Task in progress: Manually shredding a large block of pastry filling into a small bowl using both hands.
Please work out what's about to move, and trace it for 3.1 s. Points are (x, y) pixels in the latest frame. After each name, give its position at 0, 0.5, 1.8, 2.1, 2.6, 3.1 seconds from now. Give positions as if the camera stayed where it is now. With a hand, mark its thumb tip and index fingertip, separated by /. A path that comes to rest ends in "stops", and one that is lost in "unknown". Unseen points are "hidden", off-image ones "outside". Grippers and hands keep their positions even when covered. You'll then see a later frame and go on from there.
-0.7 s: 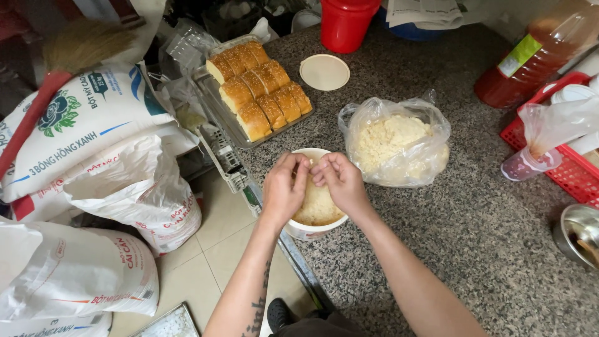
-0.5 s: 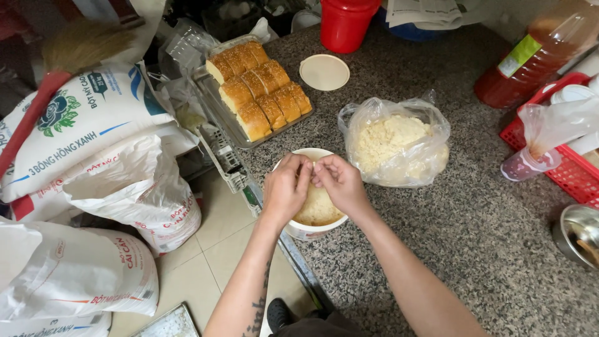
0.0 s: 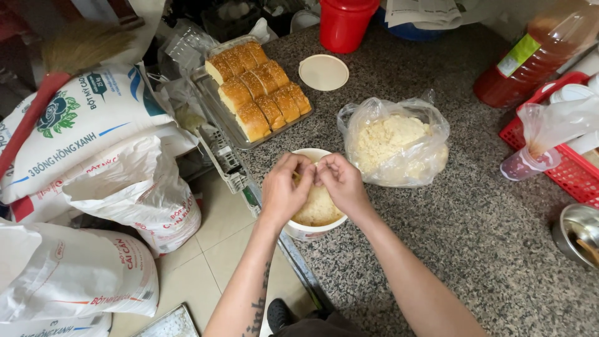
small piece of pale yellow pastry filling: (315, 166) (320, 165) (314, 165) (315, 168) (311, 168) (283, 181)
left hand: (312, 169)/(308, 169) (296, 162)/(298, 164) (306, 167)/(308, 170) (314, 173)/(311, 176) (301, 164)/(304, 173) (294, 172)/(294, 162)
right hand: (321, 166)/(318, 166) (329, 162)/(326, 163) (328, 162)/(322, 168) (321, 166)/(317, 169) (327, 161)/(320, 172) (311, 187)/(316, 179)

